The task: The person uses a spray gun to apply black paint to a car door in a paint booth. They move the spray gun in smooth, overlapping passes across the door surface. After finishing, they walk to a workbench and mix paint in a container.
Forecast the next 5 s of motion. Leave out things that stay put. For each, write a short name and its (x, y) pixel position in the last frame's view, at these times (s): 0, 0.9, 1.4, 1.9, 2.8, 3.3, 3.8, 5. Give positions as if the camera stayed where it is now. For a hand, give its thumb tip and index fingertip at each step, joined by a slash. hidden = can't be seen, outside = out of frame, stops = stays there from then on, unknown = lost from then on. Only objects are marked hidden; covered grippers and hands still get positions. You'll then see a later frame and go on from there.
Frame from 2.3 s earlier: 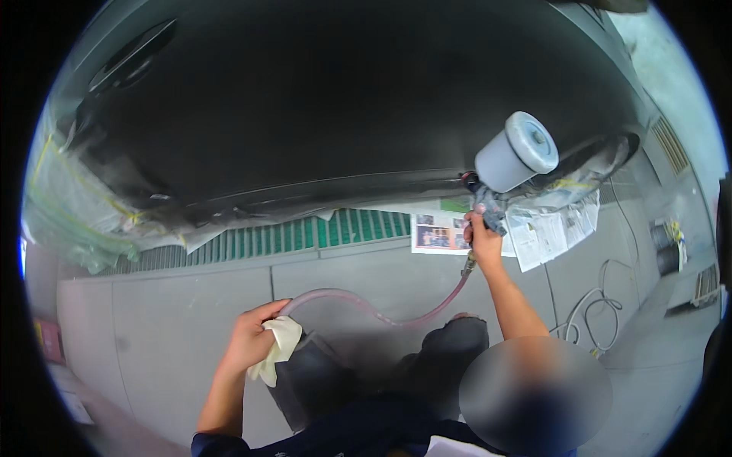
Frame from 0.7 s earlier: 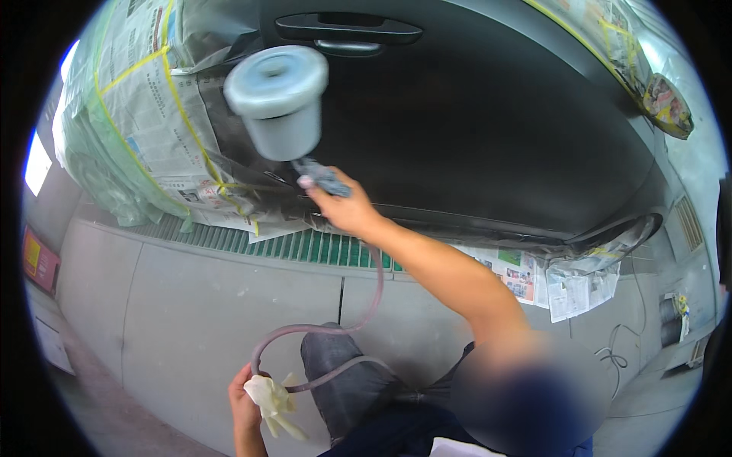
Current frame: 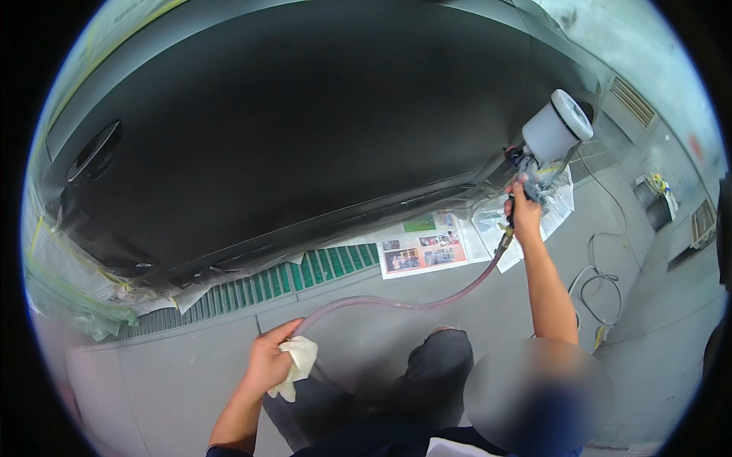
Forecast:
spray gun with white paint cup: (531, 158) (252, 186) (92, 245) (331, 140) (565, 118) (285, 141) (76, 246) (518, 97)
pink air hose: (406, 306) (263, 356) (223, 359) (289, 348) (456, 263) (265, 330) (208, 350) (399, 291)
pale yellow cloth: (296, 361) (211, 411) (209, 438) (211, 406) (339, 356) (212, 404) (207, 434) (272, 367)
left hand: (298, 349)/(301, 323) (202, 394)/(196, 377) (196, 422)/(190, 410) (207, 390)/(204, 373) (345, 339)/(348, 312) (204, 384)/(200, 367) (193, 421)/(187, 409) (277, 350)/(281, 328)
right hand: (518, 180)/(512, 184) (244, 223)/(254, 213) (101, 264)/(114, 260) (322, 180)/(325, 171) (550, 134)/(544, 139) (269, 173)/(280, 164) (85, 266)/(89, 252) (504, 123)/(495, 120)

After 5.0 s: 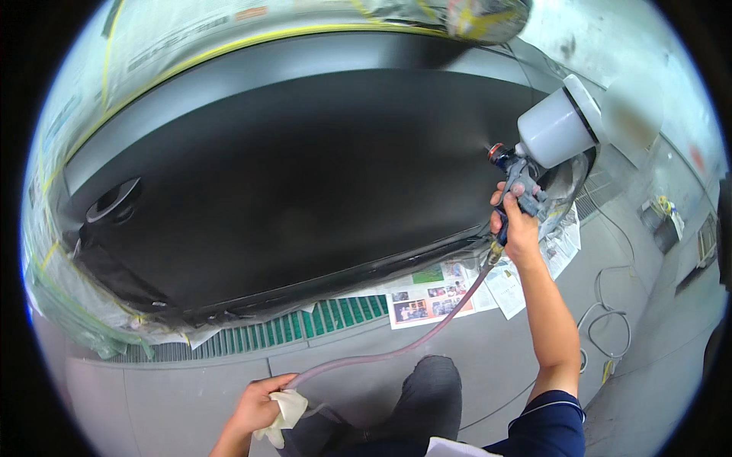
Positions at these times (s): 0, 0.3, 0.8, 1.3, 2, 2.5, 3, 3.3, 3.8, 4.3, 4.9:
spray gun with white paint cup: (523, 162) (579, 155) (564, 143) (257, 186) (46, 254) (164, 157) (66, 211) (40, 209) (211, 69) (105, 107) (47, 148)
pink air hose: (406, 348) (475, 312) (438, 306) (300, 384) (239, 381) (299, 416) (255, 368) (246, 353) (302, 380) (290, 359) (281, 327)
pale yellow cloth: (286, 412) (357, 386) (312, 388) (217, 425) (203, 430) (213, 428) (210, 427) (215, 429) (222, 428) (219, 424) (225, 430)
left hand: (291, 398)/(295, 379) (361, 374)/(373, 350) (315, 375)/(327, 352) (216, 418)/(228, 403) (201, 424)/(209, 420) (212, 423)/(220, 412) (208, 422)/(213, 415) (213, 424)/(219, 417) (220, 423)/(228, 409) (216, 419)/(223, 412) (221, 425)/(228, 413)
right hand: (509, 190)/(500, 186) (566, 172)/(561, 173) (543, 162)/(540, 159) (249, 243)/(267, 222) (50, 286)/(55, 282) (164, 223)/(198, 211) (71, 245)/(84, 241) (39, 225)/(51, 219) (200, 119)/(240, 117) (104, 153)/(132, 144) (44, 164)/(60, 151)

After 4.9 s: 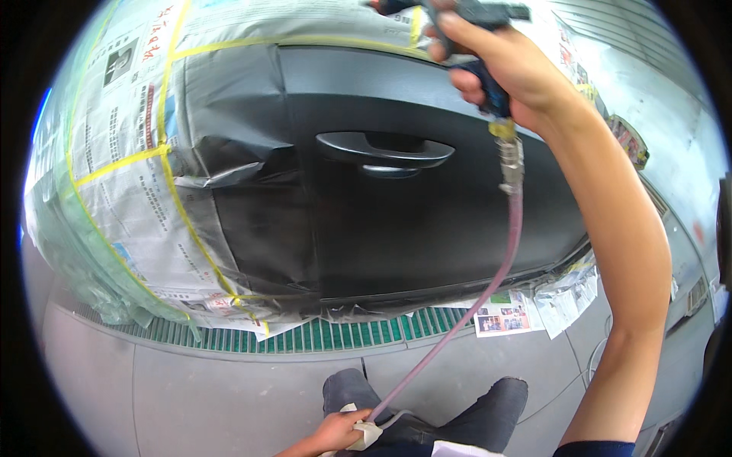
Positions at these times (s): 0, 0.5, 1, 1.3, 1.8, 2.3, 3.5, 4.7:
spray gun with white paint cup: (440, 9) (612, 137) (621, 194) (624, 187) (645, 186) (637, 183) (610, 251) (561, 147)
pink air hose: (469, 316) (500, 324) (524, 301) (540, 293) (570, 290) (576, 311) (558, 342) (615, 375)
pale yellow cloth: (366, 434) (395, 418) (468, 392) (502, 377) (537, 371) (544, 382) (515, 388) outside
left hand: (362, 429)/(372, 414) (395, 412)/(404, 396) (464, 387)/(471, 368) (497, 375)/(502, 355) (531, 368)/(536, 348) (540, 380)/(541, 364) (514, 381)/(514, 366) outside
right hand: (438, 20)/(430, 35) (605, 160)/(598, 163) (611, 205)/(607, 202) (615, 199)/(611, 197) (636, 194)/(634, 193) (633, 195)/(627, 193) (602, 266)/(598, 264) (578, 185)/(572, 197)

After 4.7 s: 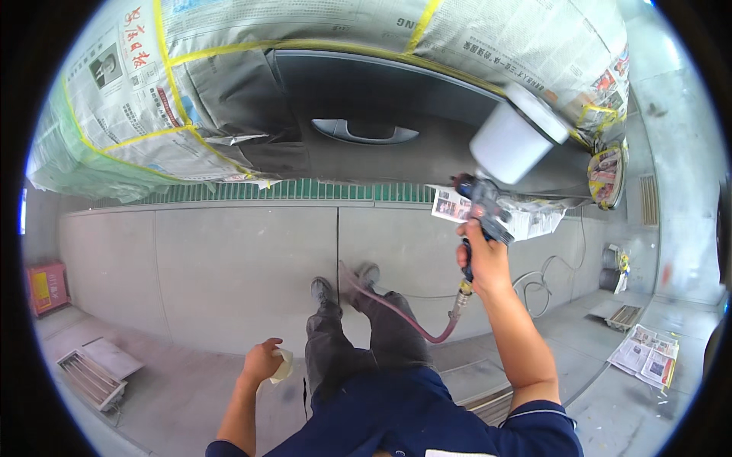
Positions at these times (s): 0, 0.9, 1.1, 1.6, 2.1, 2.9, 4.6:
spray gun with white paint cup: (486, 185) (488, 198) (442, 166) (404, 147) (377, 134) (289, 140) (299, 192)
pink air hose: (409, 321) (359, 275) (277, 257) (232, 228) (212, 232) (166, 263) (206, 254)
pale yellow cloth: (282, 366) (231, 261) (193, 242) (152, 254) (154, 250) (154, 252) (130, 228)
left hand: (280, 357)/(279, 342) (223, 254)/(236, 246) (195, 226)/(203, 219) (160, 236)/(160, 235) (165, 233)/(166, 231) (164, 234)/(164, 232) (134, 219)/(135, 215)
right hand: (470, 221)/(466, 221) (455, 222)/(453, 219) (406, 185)/(395, 193) (359, 159)/(346, 175) (334, 146)/(327, 161) (245, 169)/(264, 166) (274, 193)/(277, 184)

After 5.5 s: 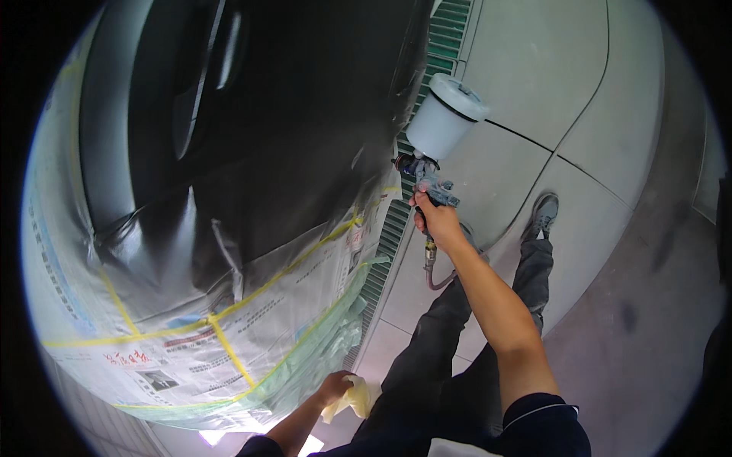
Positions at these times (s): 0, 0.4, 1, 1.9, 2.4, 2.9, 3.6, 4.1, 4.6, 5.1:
spray gun with white paint cup: (426, 165) (436, 157) (424, 156) (507, 161) (494, 148) (518, 157) (509, 112) (86, 72) hidden hidden
pink air hose: (438, 287) (445, 266) (437, 264) (485, 277) (453, 278) (408, 299) (373, 315) (224, 425) (298, 436) hidden
pale yellow cloth: (357, 398) (367, 378) (392, 379) (426, 375) (417, 372) (400, 369) (416, 370) (402, 365) (408, 365) (477, 348)
left hand: (353, 384)/(357, 377) (368, 367)/(369, 349) (392, 370)/(394, 347) (421, 374)/(420, 360) (414, 372)/(416, 361) (397, 359)/(401, 353) (411, 369)/(414, 360) (392, 354)/(398, 346) (394, 352)/(401, 343) (454, 340)/(451, 323)
right hand: (418, 193)/(414, 197) (426, 180)/(418, 187) (415, 175)/(412, 183) (507, 194)/(494, 190) (491, 206)/(464, 178) (495, 241)/(473, 200) (463, 251)/(487, 173) (87, 173)/(146, 175) unknown

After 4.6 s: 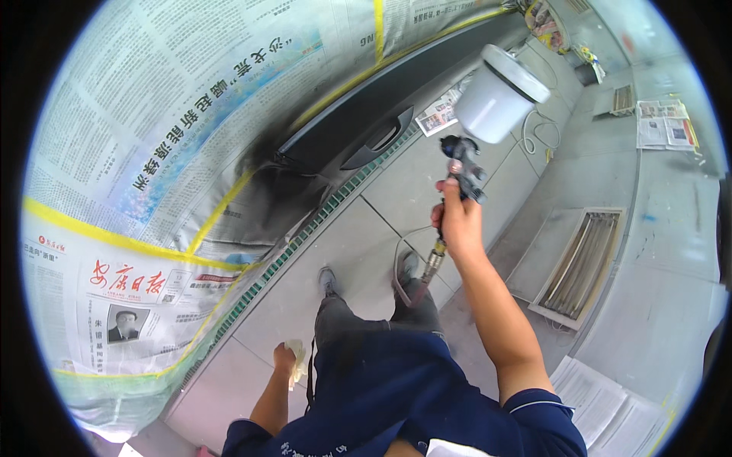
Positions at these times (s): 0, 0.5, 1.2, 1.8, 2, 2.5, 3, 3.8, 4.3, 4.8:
spray gun with white paint cup: (467, 146) (487, 109) (431, 94) (445, 95) (429, 122) (457, 111) (416, 138) (503, 106) (444, 160) (427, 166)
pink air hose: (401, 295) (515, 183) (523, 130) (531, 147) (526, 155) (534, 186) (493, 245) (460, 198) (441, 212) (426, 223)
pale yellow cloth: (297, 361) (370, 334) (499, 315) (511, 319) (503, 315) (483, 329) (431, 339) (374, 295) (356, 267) (354, 264)
left hand: (288, 349)/(290, 344) (357, 326)/(351, 319) (488, 315)/(479, 307) (501, 322)/(493, 316) (495, 319)/(486, 311) (472, 330)/(464, 321) (419, 336)/(414, 327) (374, 280)/(354, 274) (360, 249)/(345, 248) (357, 247)/(345, 248)
right hand: (447, 177)/(439, 185) (503, 133)/(488, 132) (462, 104)/(442, 105) (469, 114)/(449, 117) (456, 141)/(431, 145) (488, 133)/(465, 148) (444, 164)/(434, 168) (503, 131)/(494, 120) (446, 186)/(432, 173) (425, 193)/(415, 178)

